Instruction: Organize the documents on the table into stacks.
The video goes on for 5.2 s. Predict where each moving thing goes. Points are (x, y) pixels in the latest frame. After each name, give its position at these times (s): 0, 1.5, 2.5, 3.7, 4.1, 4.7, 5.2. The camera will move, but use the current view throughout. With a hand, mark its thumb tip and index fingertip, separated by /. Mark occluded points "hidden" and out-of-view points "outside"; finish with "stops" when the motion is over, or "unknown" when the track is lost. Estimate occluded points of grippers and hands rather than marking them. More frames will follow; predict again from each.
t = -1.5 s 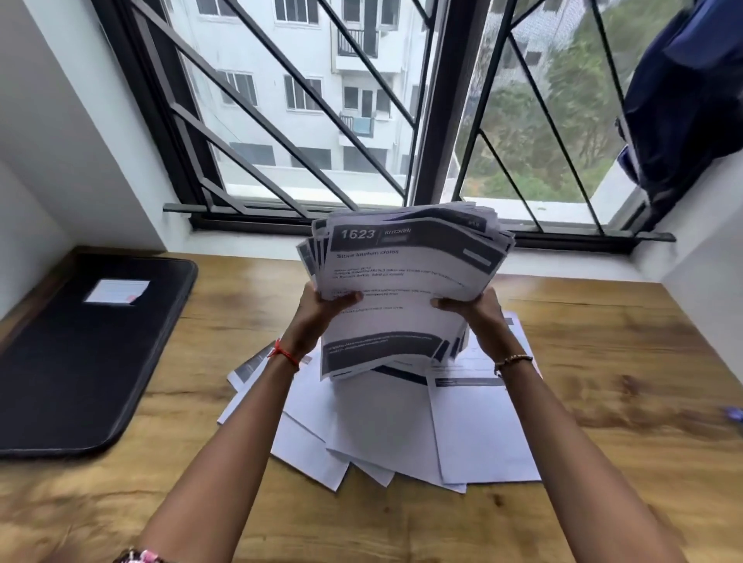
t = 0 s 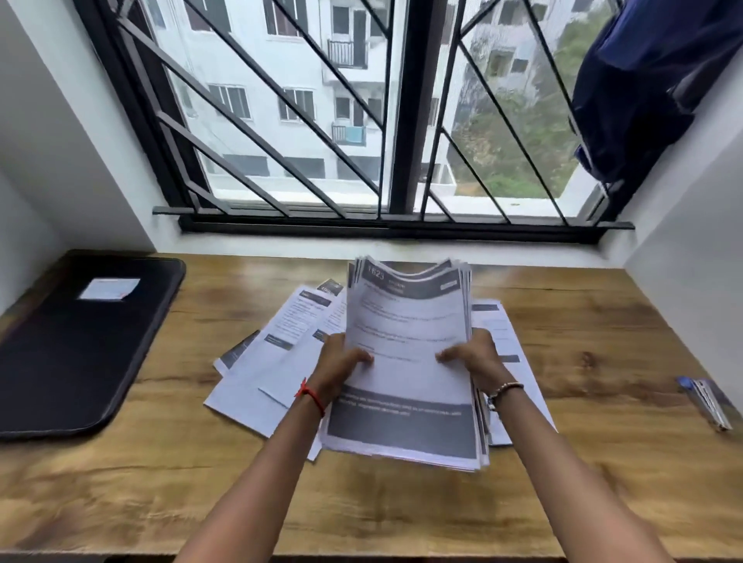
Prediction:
thick stack of printed papers: (406, 362) (386, 367) (315, 373) (313, 373) (349, 341) (397, 304) (395, 300)
loose white printed sheets: (284, 366) (284, 366) (143, 325) hidden hidden hidden hidden
left hand: (372, 363)/(374, 345) (345, 346)/(347, 340) (282, 348)/(283, 344) (282, 341)/(280, 329) (308, 332)/(290, 310) (359, 319)/(353, 303) (373, 333)/(366, 328)
right hand: (439, 362)/(440, 343) (420, 363)/(431, 350) (363, 364)/(374, 342) (346, 380)/(352, 367) (390, 344)/(397, 321) (421, 321)/(435, 304) (422, 318)/(432, 307)

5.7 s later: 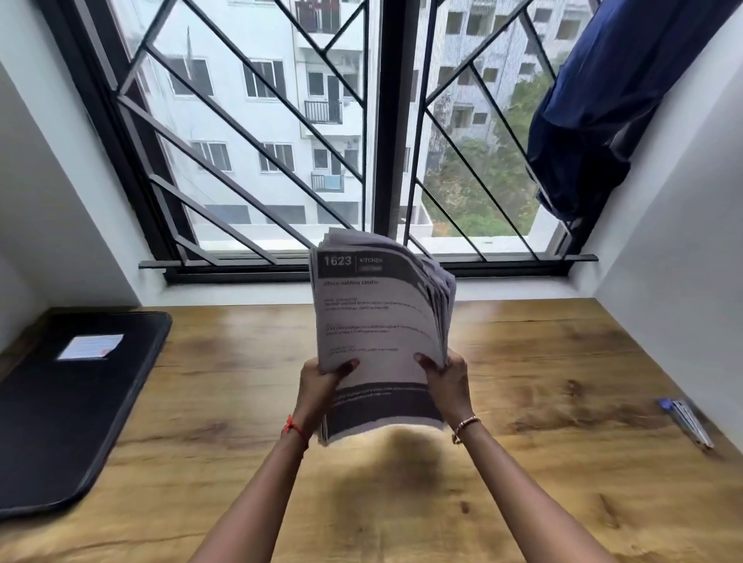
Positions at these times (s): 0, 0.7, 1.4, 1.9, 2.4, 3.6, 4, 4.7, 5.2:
thick stack of printed papers: (381, 339) (387, 412) (386, 415) (386, 414) (382, 415) (383, 421) (384, 422) (387, 418) (386, 318)
left hand: (356, 363)/(352, 355) (409, 508)/(395, 418) (397, 507)/(404, 440) (364, 352)/(328, 341) (359, 346)/(347, 337) (343, 368)/(322, 352) (345, 359)/(336, 365) (353, 364)/(351, 352) (341, 297)/(333, 285)
right hand: (416, 354)/(416, 352) (420, 373)/(438, 359) (352, 334)/(368, 334) (422, 325)/(434, 322) (414, 355)/(430, 339) (406, 324)/(421, 330) (414, 359)/(451, 368) (411, 372)/(437, 369) (417, 295)/(431, 290)

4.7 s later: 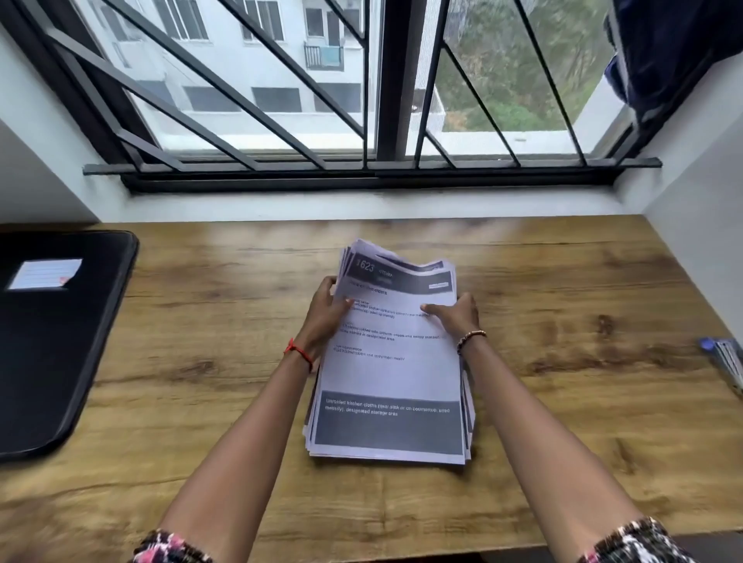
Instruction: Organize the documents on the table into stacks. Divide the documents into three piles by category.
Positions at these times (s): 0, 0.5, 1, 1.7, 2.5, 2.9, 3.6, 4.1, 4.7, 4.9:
thick stack of printed papers: (391, 354) (391, 264) (376, 299) (371, 335) (363, 302) (357, 299) (335, 380) (363, 363) stops
sheet numbered 1623: hidden hidden hidden hidden hidden hidden (345, 369) (452, 335) (539, 333) (542, 334)
sheet numbered 2683: hidden hidden hidden hidden hidden hidden hidden (361, 355) (361, 355) (377, 358)
left hand: (353, 300)/(350, 285) (333, 226)/(322, 210) (336, 281)/(323, 264) (347, 296)/(337, 281) (346, 289)/(338, 272) (331, 276)/(321, 261) (287, 347)/(287, 324) (292, 345)/(289, 323) (306, 346)/(299, 322) (321, 345)/(299, 323)
right hand: (419, 306)/(450, 301) (438, 225)/(457, 217) (420, 288)/(434, 276) (287, 263)/(304, 187) (439, 194)/(528, 146) (417, 276)/(429, 267) (392, 353)/(406, 344) (511, 316)/(504, 310) (520, 299)/(534, 289) (424, 325)/(435, 327)

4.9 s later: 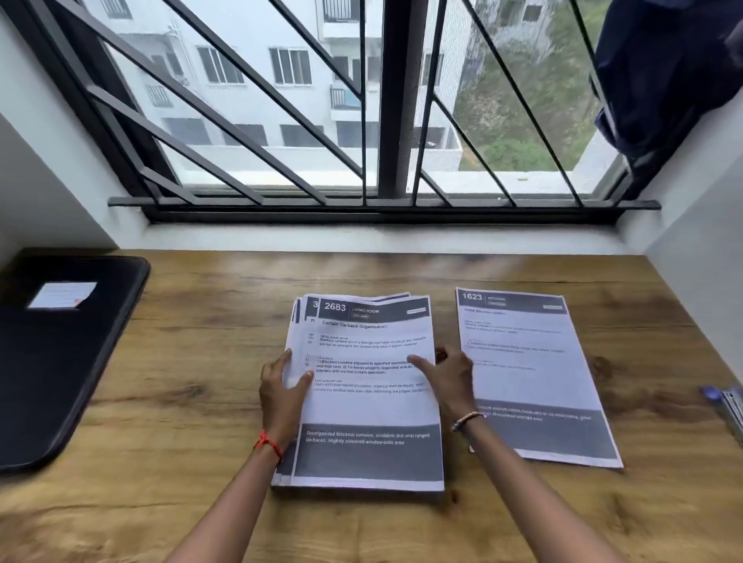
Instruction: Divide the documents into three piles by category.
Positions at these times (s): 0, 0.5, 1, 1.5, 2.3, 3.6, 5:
sheet numbered 2683: (370, 389) (399, 385) (401, 391) (403, 402) (408, 388) (527, 377) (527, 377)
sheet numbered 3562: (309, 360) (327, 374) hidden hidden (345, 353) hidden hidden
WS 17 sheet: hidden hidden (291, 368) (291, 368) (291, 368) (350, 370) (155, 379)
left hand: (309, 374)/(290, 351) (322, 370)/(308, 365) (357, 361)/(346, 362) (340, 387)/(358, 376) (343, 355)/(343, 330) (325, 350)/(313, 331) (161, 351)/(141, 345)
right hand: (411, 359)/(423, 360) (441, 357)/(448, 376) (424, 373)/(429, 362) (431, 379)/(436, 366) (449, 371)/(455, 345) (399, 356)/(417, 352) (343, 364)/(362, 343)

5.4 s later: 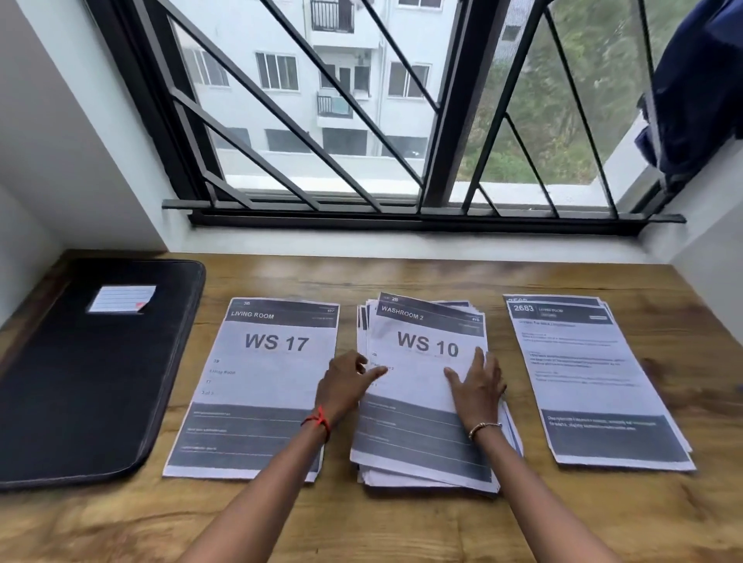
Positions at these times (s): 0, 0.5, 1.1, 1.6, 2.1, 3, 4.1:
thick stack of printed papers: (432, 400) (432, 400) (432, 400) (434, 395) (442, 394) (333, 359) (446, 368)
WS 10 sheet: (423, 385) (374, 377) (264, 379) stops
text sheet with thin dark bands: hidden (460, 392) (460, 392) (465, 401) (491, 396) (475, 371) hidden
sheet numbered 1563: hidden hidden hidden hidden hidden (392, 375) (591, 374)
left hand: (384, 368)/(366, 364) (316, 366)/(316, 353) (204, 377)/(198, 367) (371, 366)/(363, 370) (401, 367)/(391, 345) (289, 357)/(284, 340) (427, 363)/(405, 339)
right hand: (447, 369)/(477, 348) (449, 364)/(459, 349) (446, 373)/(459, 352) (463, 379)/(490, 362) (483, 374)/(491, 367) (487, 339)/(490, 340) (598, 337)/(589, 340)

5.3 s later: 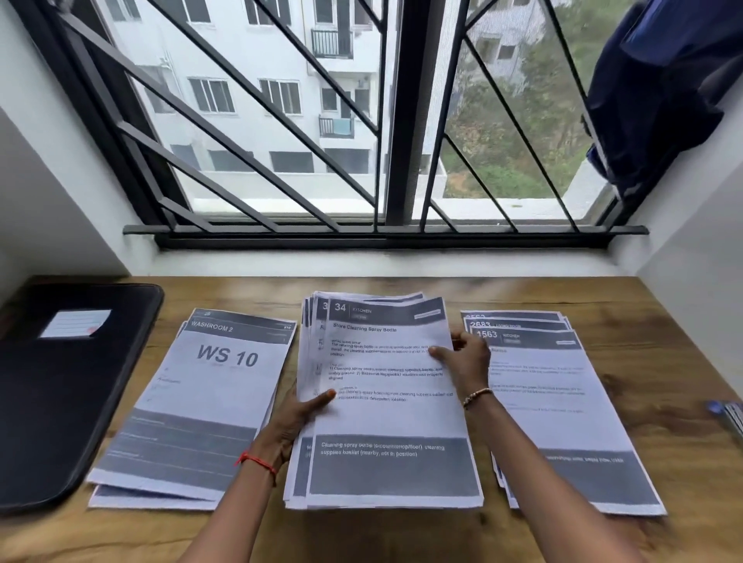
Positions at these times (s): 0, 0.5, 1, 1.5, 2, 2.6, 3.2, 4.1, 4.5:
thick stack of printed papers: (371, 404) (369, 412) (398, 406) (419, 412) (428, 399) (431, 393) (419, 393) (426, 389) (387, 392)
sheet numbered 34: (391, 400) (507, 412) (553, 414) (576, 428) hidden hidden hidden hidden hidden
sheet numbered 3412: hidden (371, 411) (403, 407) (439, 396) (566, 406) (574, 419) hidden hidden hidden
sheet numbered 2754: hidden hidden hidden hidden (450, 399) (455, 393) (526, 394) (602, 419) (602, 419)
sheet numbered 2732: hidden hidden hidden hidden hidden hidden (418, 389) (429, 387) (460, 373)
left hand: (341, 394)/(334, 371) (339, 405)/(333, 375) (365, 401)/(352, 377) (394, 399)/(380, 377) (401, 395)/(385, 374) (407, 391)/(392, 368) (408, 385)/(391, 366) (403, 380)/(386, 358) (394, 378)/(379, 360)
right hand: (429, 353)/(437, 343) (538, 354)/(533, 359) (571, 347)/(599, 344) (479, 370)/(489, 362) (622, 378)/(609, 380) (484, 347)/(495, 351) (576, 373)/(572, 369) (489, 370)/(493, 360) (521, 355)/(511, 353)

